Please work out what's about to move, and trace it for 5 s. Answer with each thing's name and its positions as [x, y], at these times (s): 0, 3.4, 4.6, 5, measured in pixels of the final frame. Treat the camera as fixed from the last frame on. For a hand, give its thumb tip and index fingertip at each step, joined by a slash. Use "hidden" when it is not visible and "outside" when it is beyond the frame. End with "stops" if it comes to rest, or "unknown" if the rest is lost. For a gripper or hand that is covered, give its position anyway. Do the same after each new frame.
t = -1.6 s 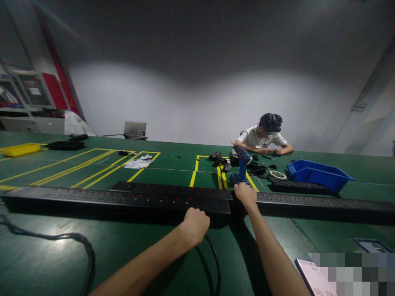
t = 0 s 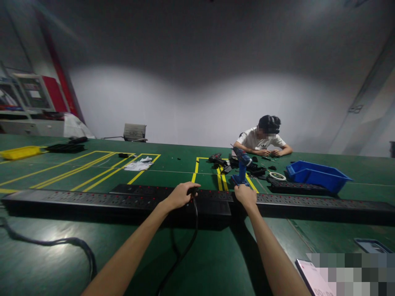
left hand: [196, 194]/[201, 186] [195, 187]/[193, 190] stops
right hand: [237, 186]/[240, 190] [198, 187]/[198, 190] unknown

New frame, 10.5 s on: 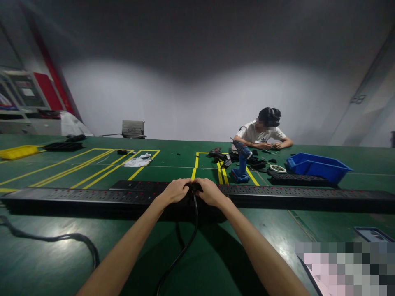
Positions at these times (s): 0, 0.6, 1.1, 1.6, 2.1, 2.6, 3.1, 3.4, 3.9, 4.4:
right hand: [197, 192]/[194, 183] [198, 189]/[191, 184] [197, 191]/[192, 182] [196, 190]/[191, 184] [198, 191]/[193, 183] [198, 190]/[193, 183] [195, 183]/[194, 183] stops

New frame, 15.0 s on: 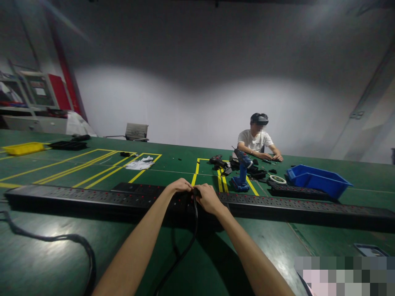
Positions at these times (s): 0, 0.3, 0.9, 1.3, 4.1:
black power cord with plug: [196, 227] [196, 227] [212, 217] [214, 216] [229, 232]
right hand: [196, 196]/[193, 188] [197, 195]/[194, 190] [204, 181]/[202, 178] [204, 180]/[202, 177] [218, 201]/[205, 195]

